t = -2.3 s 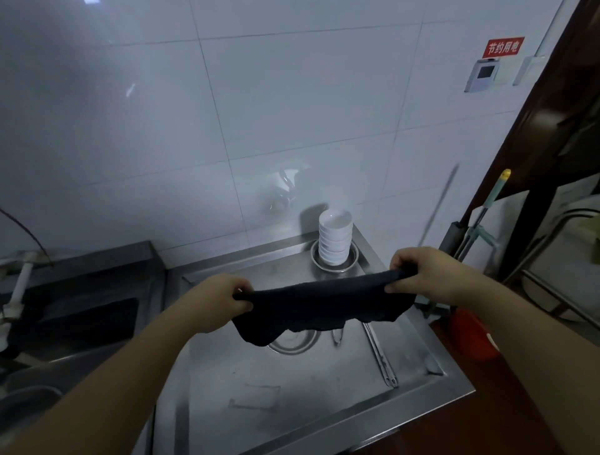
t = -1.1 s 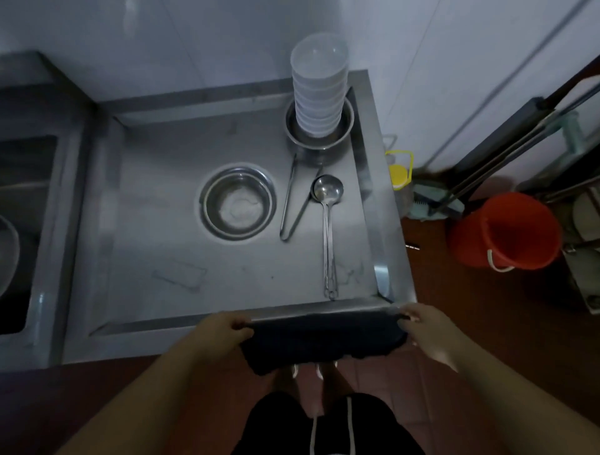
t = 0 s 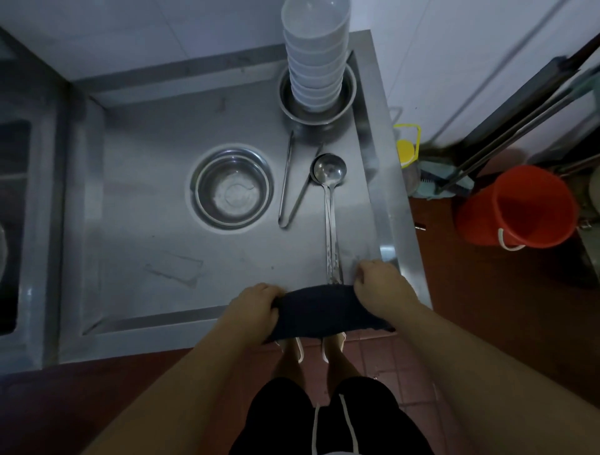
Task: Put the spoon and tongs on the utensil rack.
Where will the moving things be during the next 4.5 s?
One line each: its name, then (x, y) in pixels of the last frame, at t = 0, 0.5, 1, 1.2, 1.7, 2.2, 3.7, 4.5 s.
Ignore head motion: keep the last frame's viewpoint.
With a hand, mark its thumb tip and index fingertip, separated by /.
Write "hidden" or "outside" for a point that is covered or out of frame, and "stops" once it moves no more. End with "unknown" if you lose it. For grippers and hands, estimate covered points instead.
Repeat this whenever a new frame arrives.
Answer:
dark cloth: (323, 311) (310, 310) (310, 310) (310, 310) (310, 310) (310, 310) hidden hidden
metal tongs: (294, 184) (294, 184) (301, 184) (302, 184) (281, 192) (225, 206) outside hidden
bunch of metal ladle spoons: (330, 206) (330, 206) (332, 209) (336, 200) (343, 185) (321, 184) outside hidden
left hand: (271, 306)/(281, 295) (277, 244)/(272, 227) (299, 206)/(279, 191) (302, 203)/(281, 188) (274, 209)/(264, 206) (229, 219)/(228, 236) unknown
right hand: (361, 277)/(360, 278) (331, 232)/(341, 234) (334, 228)/(337, 226) (335, 216)/(338, 219) (349, 205)/(350, 207) (339, 199)/(345, 208) outside unknown

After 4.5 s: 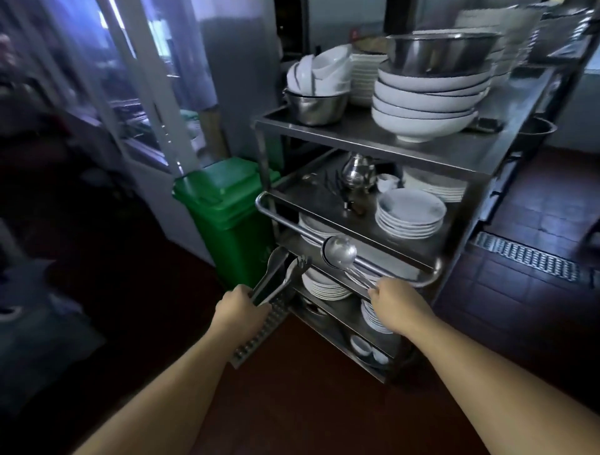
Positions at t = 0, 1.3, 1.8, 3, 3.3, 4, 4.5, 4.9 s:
metal tongs: (273, 281) (288, 190) (317, 186) (312, 194) (312, 196) (304, 187) (302, 182) (302, 182)
bunch of metal ladle spoons: (358, 271) (332, 189) (352, 193) (346, 193) (346, 196) (334, 197) (339, 204) (335, 204)
left hand: (269, 304)/(253, 294) (278, 203)/(276, 198) (304, 196)/(307, 190) (300, 194)/(307, 193) (299, 193)/(307, 192) (296, 190)/(304, 184) stops
right hand: (374, 286)/(380, 297) (340, 202)/(342, 209) (357, 205)/(357, 212) (346, 202)/(343, 207) (347, 204)/(347, 209) (343, 204)/(346, 208) (350, 212)/(353, 215) (347, 213)/(350, 216)

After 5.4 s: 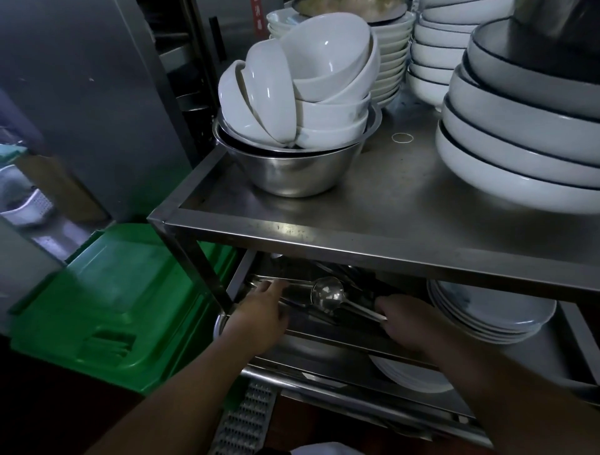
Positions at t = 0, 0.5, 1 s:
left hand: (284, 312)/(287, 280) (285, 322)/(287, 288) (313, 337)/(315, 305)

